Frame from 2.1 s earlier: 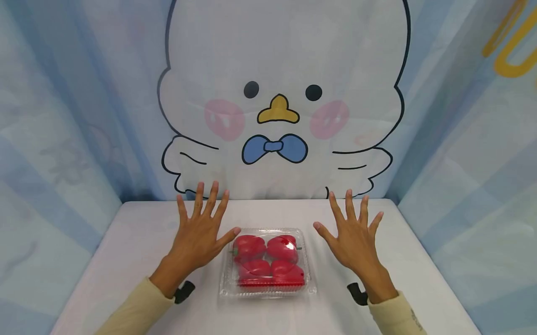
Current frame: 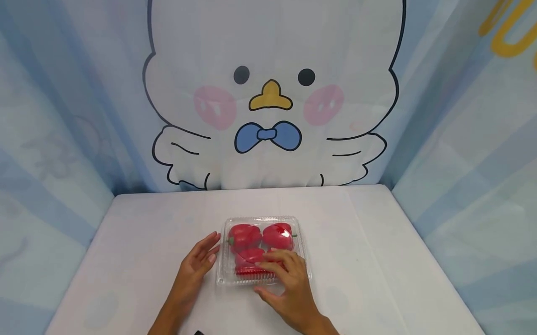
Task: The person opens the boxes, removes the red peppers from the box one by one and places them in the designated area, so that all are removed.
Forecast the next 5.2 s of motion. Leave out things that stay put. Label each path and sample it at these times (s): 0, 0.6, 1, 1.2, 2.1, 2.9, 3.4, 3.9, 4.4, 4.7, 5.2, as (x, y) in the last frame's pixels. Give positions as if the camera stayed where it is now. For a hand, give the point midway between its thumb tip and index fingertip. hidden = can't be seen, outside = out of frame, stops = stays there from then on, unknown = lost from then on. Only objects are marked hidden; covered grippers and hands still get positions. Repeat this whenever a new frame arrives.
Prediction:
clear plastic clamshell box lid: (263, 248) (263, 248) (263, 248) (262, 248) (260, 242) (260, 233) (261, 228) (265, 223) (266, 203) (264, 199) (264, 192)
left hand: (219, 241) (221, 246) (221, 247) (221, 247) (223, 249) (227, 254) stops
right hand: (257, 275) (252, 285) (255, 282) (256, 280) (257, 274) (260, 258) (262, 251) (263, 238) (274, 203) (288, 192) (302, 187)

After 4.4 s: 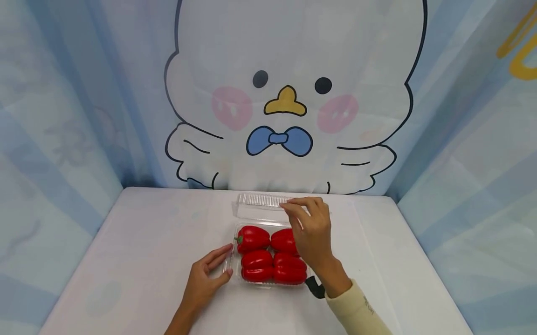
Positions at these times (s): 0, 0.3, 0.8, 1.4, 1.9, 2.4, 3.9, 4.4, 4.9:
clear plastic clamshell box lid: (277, 207) (275, 202) (274, 195) (275, 193) (270, 192) (269, 195) (268, 205) stops
right hand: (285, 206) (299, 197) (312, 192) (311, 194) (305, 198) (301, 204) (296, 234) (286, 256) (283, 264)

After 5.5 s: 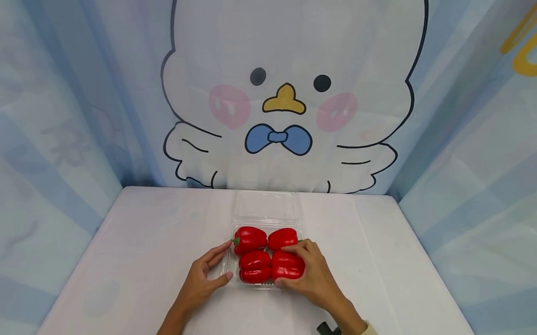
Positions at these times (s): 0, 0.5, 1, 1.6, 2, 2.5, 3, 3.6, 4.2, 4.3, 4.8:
red bell pepper: (288, 266) (290, 265) (289, 269) (295, 268) (307, 257) (324, 242) (332, 238) (333, 242) stops
right hand: (280, 263) (281, 263) (282, 267) (288, 264) (301, 253) (319, 239) (329, 234) (329, 237) (330, 237) (330, 237) (327, 230)

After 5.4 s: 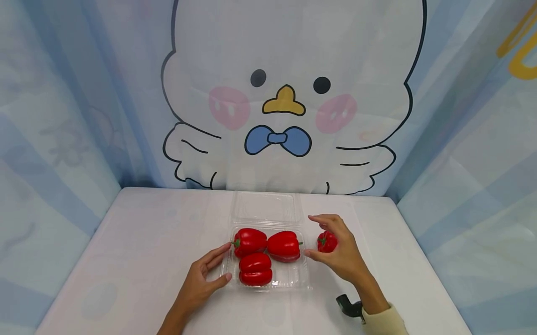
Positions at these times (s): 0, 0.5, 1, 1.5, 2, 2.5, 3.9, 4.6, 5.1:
red bell pepper: (284, 246) (284, 246) (284, 246) (283, 246) (283, 248) (286, 245) (308, 234) (330, 228) (345, 230)
right hand: (308, 234) (290, 240) (283, 246) (284, 246) (283, 246) (286, 244) (308, 232) (331, 226) (345, 228)

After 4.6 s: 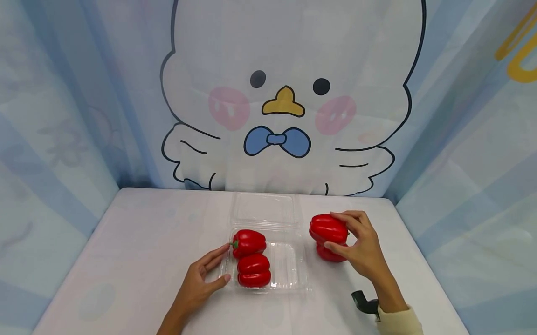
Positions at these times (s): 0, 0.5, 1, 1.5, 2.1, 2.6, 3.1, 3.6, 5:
red bell pepper: (329, 229) (344, 231) (357, 235) (366, 239) (371, 246) (370, 250) stops
right hand: (330, 228) (344, 229) (356, 232) (367, 235) (371, 242) (370, 245) (370, 245) (370, 241) (331, 237)

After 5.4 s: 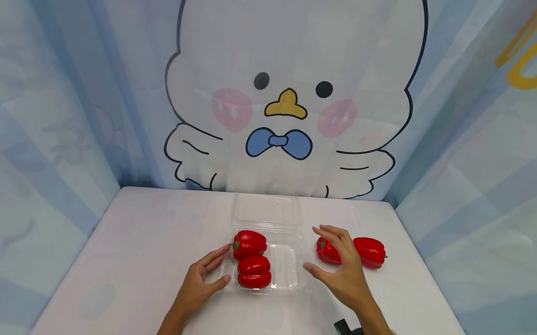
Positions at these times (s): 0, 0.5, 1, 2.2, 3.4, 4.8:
red bell pepper: (254, 272) (254, 272) (254, 272) (255, 270) (258, 267) (281, 263)
right hand: (310, 245) (281, 258) (261, 265) (250, 267) (257, 262) (283, 258)

